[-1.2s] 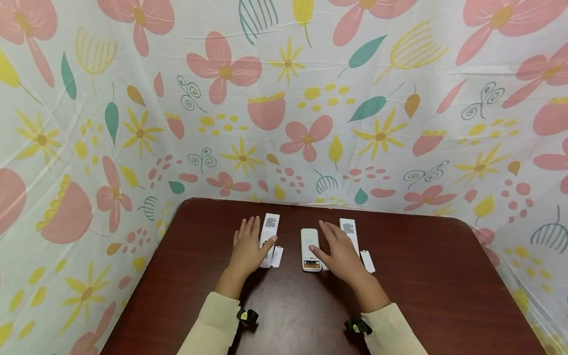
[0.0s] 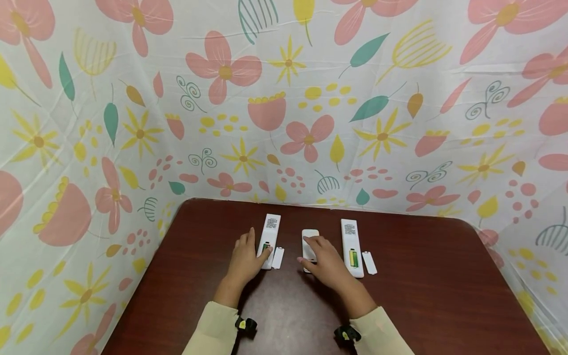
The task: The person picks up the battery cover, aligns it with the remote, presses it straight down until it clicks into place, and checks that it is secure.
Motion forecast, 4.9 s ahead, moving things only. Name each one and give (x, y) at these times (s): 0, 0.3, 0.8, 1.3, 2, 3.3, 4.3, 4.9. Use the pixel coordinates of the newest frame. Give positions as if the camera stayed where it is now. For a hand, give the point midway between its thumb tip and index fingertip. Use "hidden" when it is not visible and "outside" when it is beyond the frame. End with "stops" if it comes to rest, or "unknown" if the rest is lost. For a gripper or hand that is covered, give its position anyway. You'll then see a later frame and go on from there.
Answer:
left hand: (271, 238) (271, 241) (272, 246) (273, 249) (274, 256) (275, 257) (271, 252) (272, 248)
right hand: (310, 248) (305, 251) (299, 255) (293, 256) (287, 257) (286, 256) (283, 256) (287, 252)

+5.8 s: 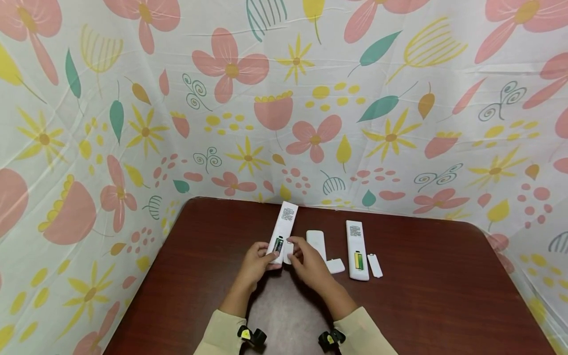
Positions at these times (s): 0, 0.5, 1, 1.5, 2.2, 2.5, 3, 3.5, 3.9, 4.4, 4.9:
long white remote with printed label: (281, 235) (287, 234) (290, 233) (292, 233) (295, 233) stops
narrow white battery cover: (288, 252) (294, 248) (298, 245) (298, 243) (293, 246) (292, 247) stops
left hand: (284, 250) (290, 252) (292, 252) (294, 254) (297, 254) stops
right hand: (297, 247) (305, 242) (308, 238) (308, 236) (305, 239) (303, 240) (303, 242) (303, 242) (304, 242) (308, 236) (310, 233)

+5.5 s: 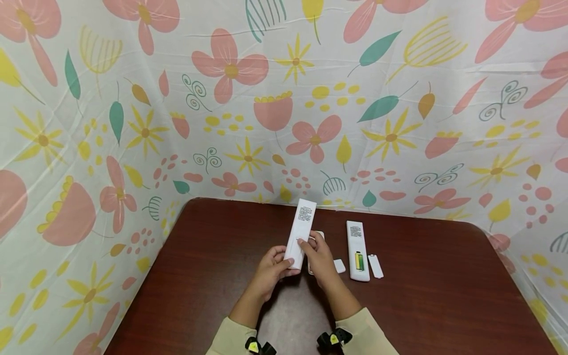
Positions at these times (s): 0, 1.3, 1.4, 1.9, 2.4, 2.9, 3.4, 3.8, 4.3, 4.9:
long white remote with printed label: (299, 235) (300, 237) (300, 237) (300, 237) (300, 236) (299, 237) (294, 236) (290, 235) (285, 236) (282, 238)
narrow white battery cover: (296, 251) (297, 254) (297, 254) (297, 253) (297, 254) (296, 254) (292, 252) (288, 251) (284, 250) (281, 252)
left hand: (301, 255) (304, 256) (304, 257) (304, 257) (304, 256) (301, 253) (298, 252) (294, 251) (290, 250) (286, 249)
right hand: (309, 235) (310, 237) (310, 237) (310, 237) (309, 237) (308, 237) (307, 237) (305, 239) (300, 241) (297, 245)

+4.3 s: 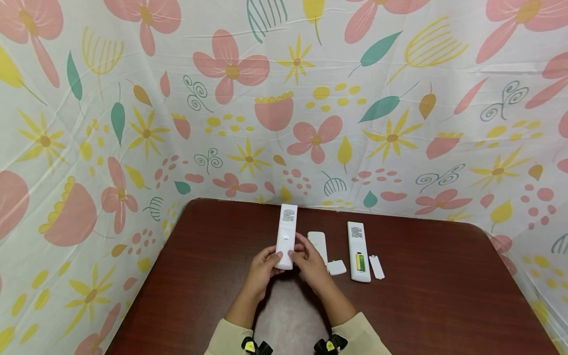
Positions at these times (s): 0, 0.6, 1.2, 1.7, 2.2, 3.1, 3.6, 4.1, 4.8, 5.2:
long white remote with printed label: (286, 237) (282, 239) (278, 241) stops
left hand: (291, 250) (287, 249) (282, 249) (280, 250) stops
right hand: (301, 242) (298, 246) (293, 250) (291, 252) stops

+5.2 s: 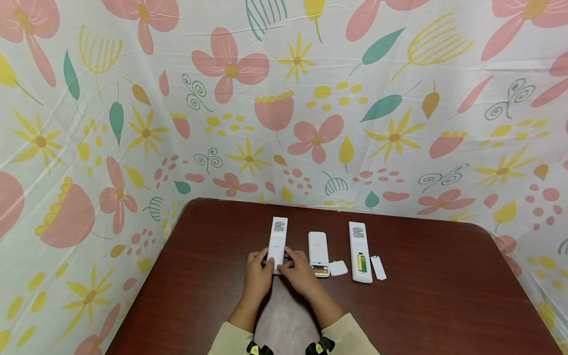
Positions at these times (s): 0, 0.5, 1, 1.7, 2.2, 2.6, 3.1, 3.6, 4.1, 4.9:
left hand: (279, 253) (279, 253) (280, 251) (285, 251) (293, 254) (298, 255) (303, 259) (306, 260) (309, 263) (314, 264)
right hand: (291, 257) (292, 254) (291, 256) (302, 255) (315, 255) (326, 254) (337, 257) (342, 262) (342, 268) (341, 268)

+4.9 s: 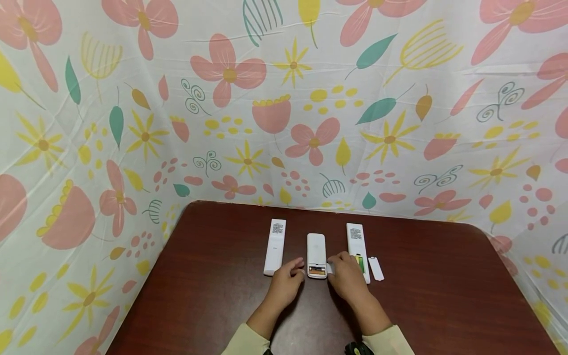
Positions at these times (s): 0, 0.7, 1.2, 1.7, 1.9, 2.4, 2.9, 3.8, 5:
short white remote: (316, 255) (315, 256) (314, 257) (313, 258) (312, 258) (309, 259) (309, 259) (310, 253) (302, 244)
square white battery cover: (330, 268) (328, 268) (328, 268) (327, 268) (326, 268) (327, 269) (327, 268) (330, 261) (329, 253)
left hand: (312, 265) (314, 265) (314, 266) (314, 266) (315, 265) (315, 266) (315, 266) (316, 258) (306, 249)
right hand: (339, 269) (336, 269) (335, 269) (334, 270) (333, 270) (331, 271) (331, 269) (334, 256) (340, 252)

